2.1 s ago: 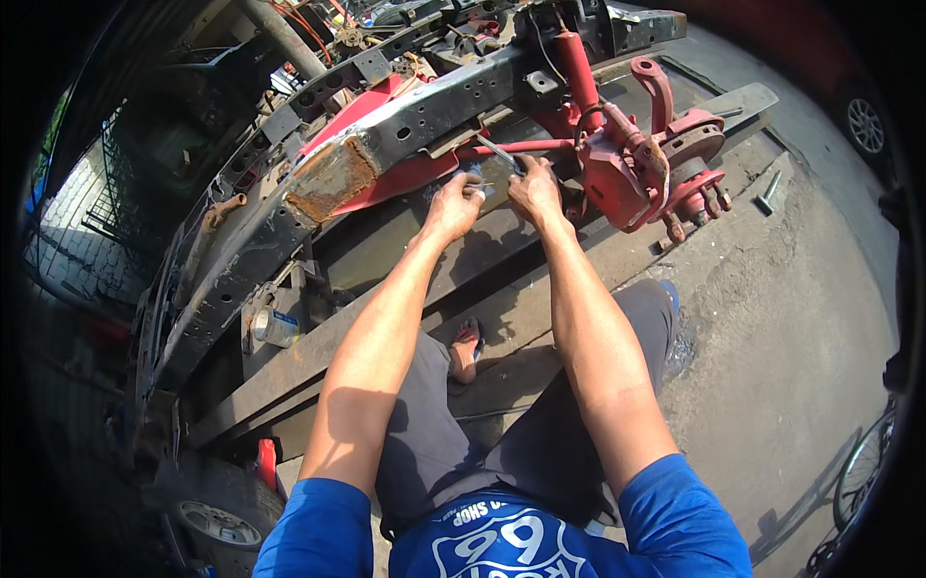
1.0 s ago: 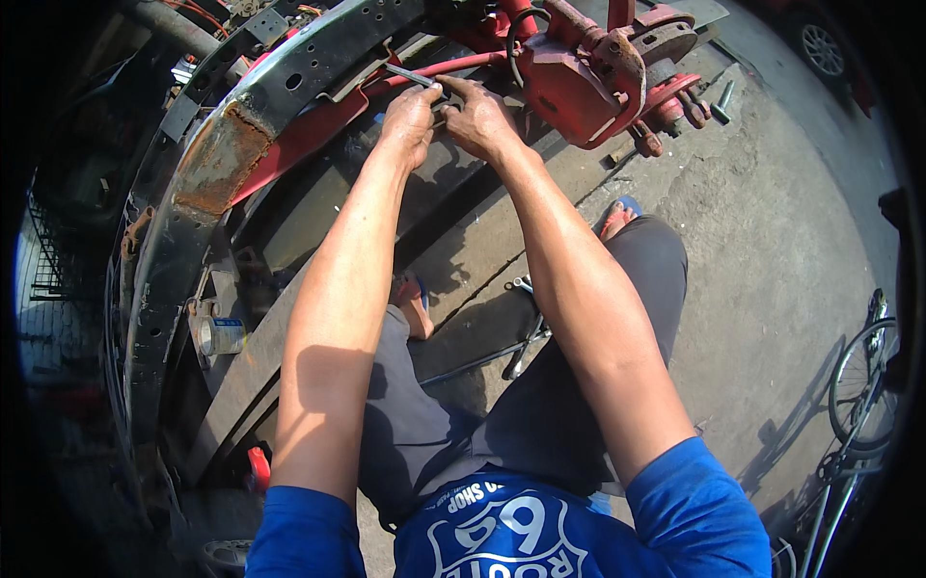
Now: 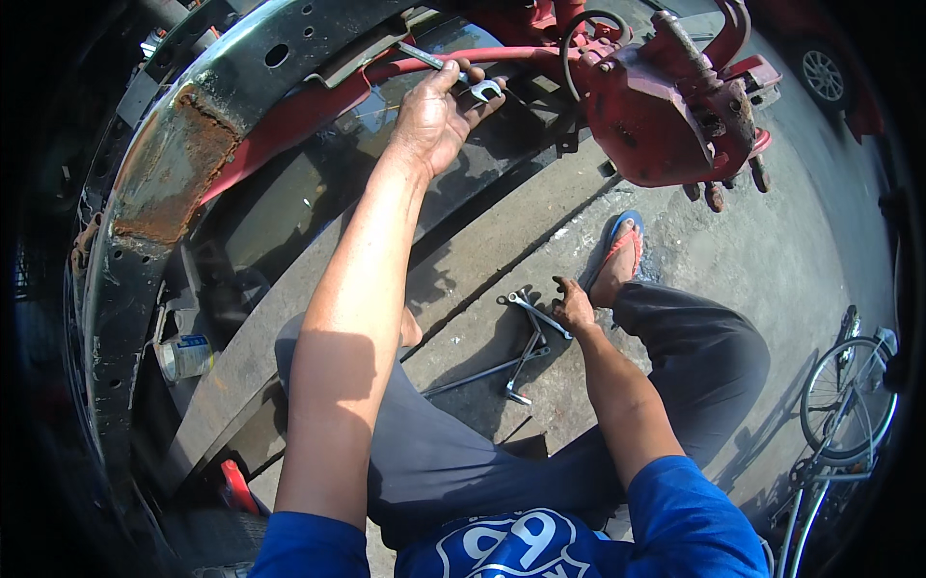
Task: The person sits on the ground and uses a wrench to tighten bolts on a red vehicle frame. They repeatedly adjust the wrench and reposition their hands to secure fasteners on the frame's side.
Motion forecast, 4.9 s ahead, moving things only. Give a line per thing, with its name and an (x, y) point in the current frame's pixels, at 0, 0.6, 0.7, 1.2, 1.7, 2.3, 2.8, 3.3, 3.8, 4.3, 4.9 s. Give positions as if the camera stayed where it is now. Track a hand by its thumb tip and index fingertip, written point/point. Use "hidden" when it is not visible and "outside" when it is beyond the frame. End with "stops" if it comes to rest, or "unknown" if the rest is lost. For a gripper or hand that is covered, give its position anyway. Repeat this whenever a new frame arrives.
silver combination wrench: (450, 69) (448, 72) (449, 73) (457, 68) (454, 72) (457, 68) (426, 90) (417, 93) (366, 111) (370, 114) (409, 93)
silver combination wrench: (540, 315) (530, 311) (530, 286) (474, 153) (480, 143) (477, 158) (351, 255) (260, 196) (334, 210) (406, 210) (576, 181)
left hand: (451, 61)/(470, 67) (453, 65)/(472, 73) (454, 65)/(472, 73) (464, 64)/(481, 68) (459, 65)/(479, 70) (457, 54)/(486, 69) (434, 74)/(448, 95) (417, 83)/(440, 103) (363, 99)/(376, 123) (373, 94)/(387, 109) (406, 79)/(427, 91)
right hand: (558, 303)/(555, 279) (540, 323)/(540, 320) (538, 302)/(539, 297) (540, 152)/(541, 143) (539, 138)/(550, 141) (554, 146)/(564, 152) (475, 197)/(502, 221) (488, 177)/(496, 222) (341, 212)/(347, 257) (376, 212)/(385, 262) (491, 181)/(502, 223)

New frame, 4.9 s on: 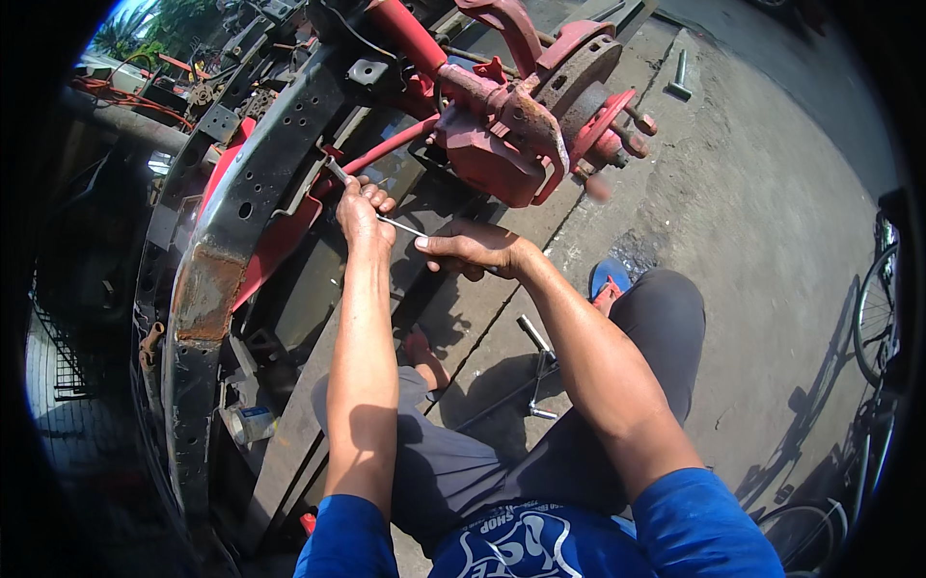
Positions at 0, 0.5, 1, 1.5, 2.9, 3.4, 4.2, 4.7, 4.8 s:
silver combination wrench: (352, 186) (342, 189) (342, 196) (344, 198) (342, 196) (343, 191) (318, 213) (334, 200) (337, 196)
silver combination wrench: (425, 237) (419, 233) (407, 258) (405, 265) (416, 251) (416, 245) (335, 305) (391, 275) (404, 257)
left hand: (345, 176)/(364, 180) (336, 174)/(354, 177) (334, 179)/(350, 186) (337, 180)/(354, 186) (333, 182)/(353, 188) (329, 176)/(349, 181) (314, 196)/(326, 213) (326, 185)/(344, 196) (328, 179)/(347, 186)
right hand: (416, 242)/(443, 271) (409, 240)/(429, 265) (395, 256)/(406, 274) (394, 262)/(407, 288) (396, 255)/(424, 280) (391, 252)/(416, 279) (318, 298)/(328, 320) (372, 278)/(390, 299) (386, 263)/(405, 288)

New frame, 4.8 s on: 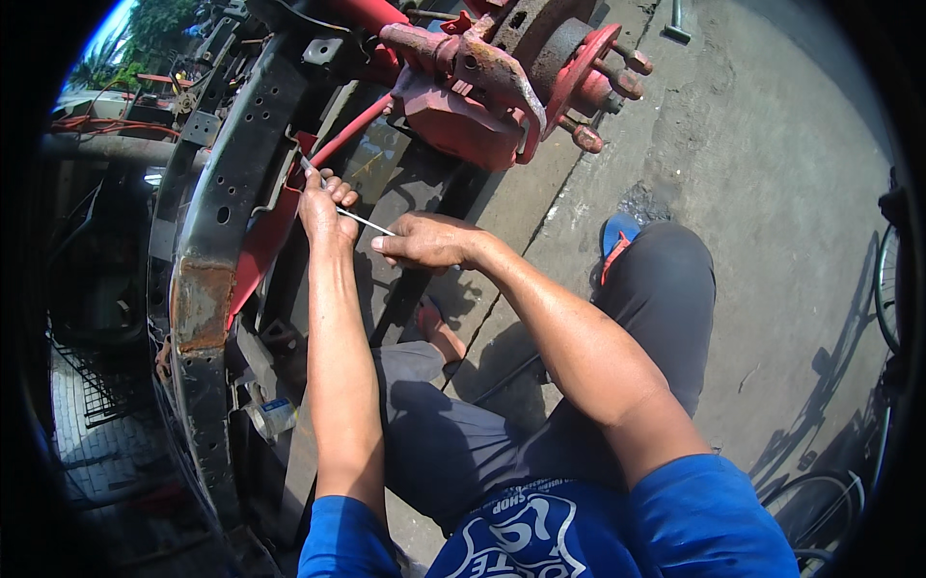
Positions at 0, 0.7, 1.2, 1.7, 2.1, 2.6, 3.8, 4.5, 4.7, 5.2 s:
silver combination wrench: (318, 182) (307, 200) (315, 195) (319, 179) (318, 182) (314, 192) (324, 176) stops
silver combination wrench: (392, 236) (337, 287) (360, 272) (396, 223) (379, 249) (347, 284) (408, 209) (408, 223) (404, 230) (384, 245)
left hand: (307, 166)/(327, 170) (297, 180)/(316, 194) (304, 179)/(322, 190) (305, 163)/(326, 164) (307, 167)/(329, 173) (305, 183)/(322, 197) (306, 162)/(328, 162) (313, 165)/(334, 166) stops
right hand: (373, 245)/(398, 267) (320, 285)/(335, 307) (346, 279)/(366, 300) (380, 235)/(406, 254) (364, 255)/(384, 281) (330, 284)/(348, 300) (396, 206)/(415, 225) (400, 219)/(401, 235) (395, 225)/(399, 241) (379, 236)/(388, 269)

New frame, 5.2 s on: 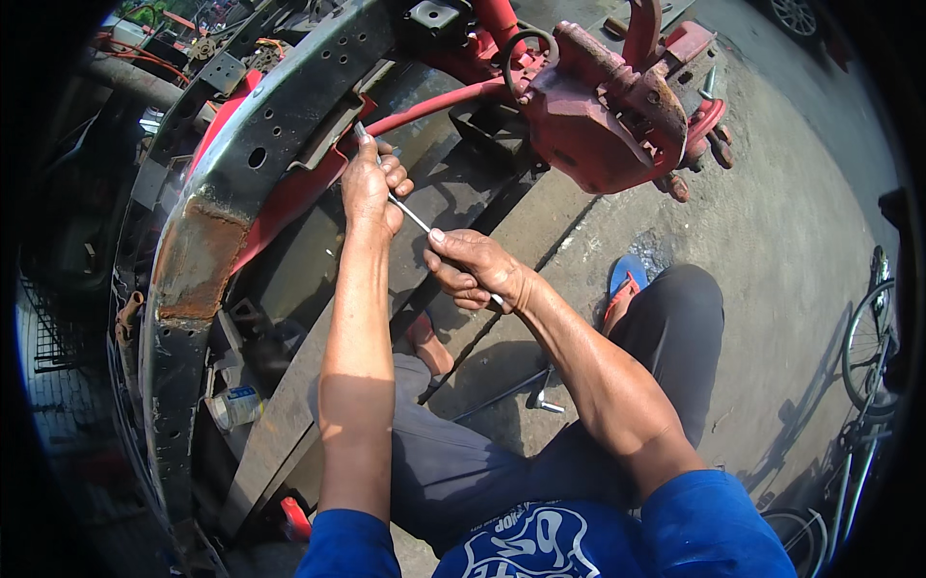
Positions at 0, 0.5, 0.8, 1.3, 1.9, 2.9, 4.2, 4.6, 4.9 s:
silver combination wrench: (372, 156) (343, 172) (351, 174) (359, 155) (356, 154) (369, 155) (383, 148) (373, 150) (364, 157)
silver combination wrench: (440, 240) (348, 269) (384, 263) (449, 225) (445, 225) (429, 238) (476, 215) (468, 211) (438, 235)
left hand: (366, 133)/(386, 146) (339, 151)/(354, 172) (348, 155)/(363, 175) (351, 135)/(372, 146) (349, 133)/(369, 144) (362, 134)/(382, 149) (371, 132)/(397, 142) (365, 131)/(387, 140) (357, 135)/(377, 148)
right hand: (437, 229)/(439, 267) (343, 264)/(343, 295) (382, 265)/(389, 299) (442, 224)/(449, 257) (434, 222)/(440, 257) (422, 239)/(428, 277) (468, 211)/(481, 245) (457, 208)/(469, 245) (426, 235)/(434, 270)

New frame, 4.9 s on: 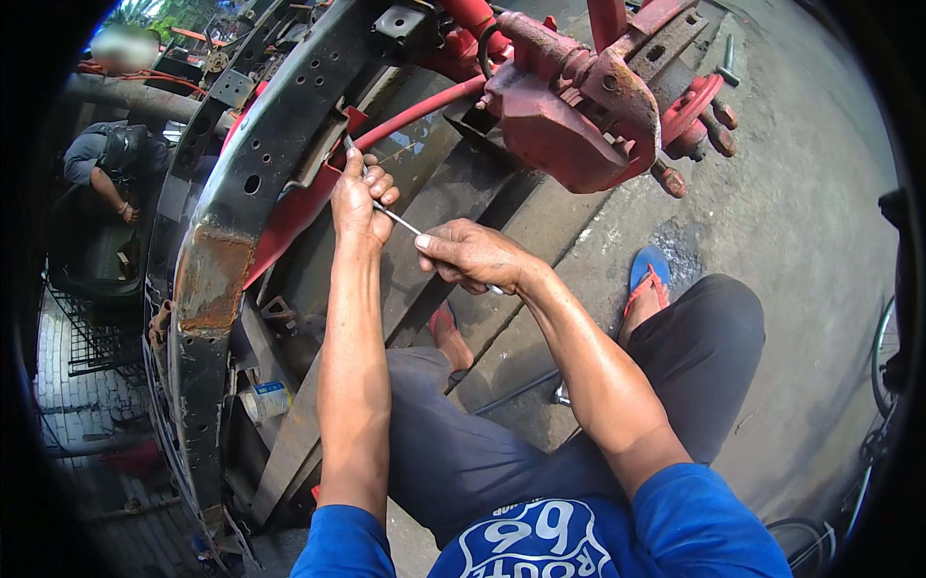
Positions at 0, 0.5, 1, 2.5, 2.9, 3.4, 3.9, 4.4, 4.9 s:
silver combination wrench: (359, 168) (342, 185) (346, 179) (341, 185) (341, 189) (359, 172) (356, 261) (375, 294) (376, 296)
silver combination wrench: (430, 241) (367, 277) (389, 260) (366, 274) (370, 276) (427, 238) (452, 297) (437, 178) (409, 109)
left hand: (350, 147)/(370, 158) (336, 159)/(352, 175) (338, 159)/(356, 175) (335, 163)/(351, 182) (330, 169)/(346, 186) (343, 160)/(364, 167) (357, 249)/(371, 248) (380, 304)/(371, 293) (380, 304)/(371, 293)
right hand: (416, 243)/(428, 276) (362, 272)/(369, 296) (382, 262)/(392, 287) (356, 272)/(363, 295) (362, 274)/(373, 294) (424, 248)/(434, 266) (469, 307)/(471, 300) (453, 197)/(465, 179) (409, 118)/(418, 107)

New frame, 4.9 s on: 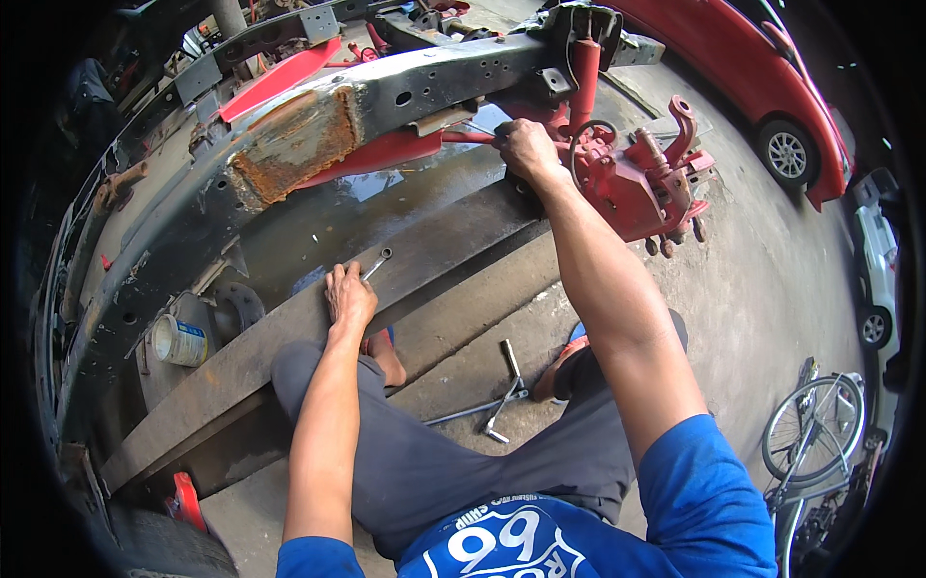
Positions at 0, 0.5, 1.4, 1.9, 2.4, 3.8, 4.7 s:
silver combination wrench: (495, 136) (505, 137) (514, 144) (539, 138) (522, 132) (490, 129) (512, 131)
left hand: (364, 285)/(359, 271) (351, 277)/(342, 263) (272, 342)/(259, 336) (249, 349)/(239, 346) (244, 349)/(239, 348) (232, 356)/(227, 352) (236, 356)/(231, 354)
right hand: (494, 142)/(500, 138) (498, 142)/(516, 144) (516, 143)/(540, 162) (540, 140)/(541, 136) (513, 137)/(544, 135) (503, 139)/(497, 128) (507, 133)/(533, 148)

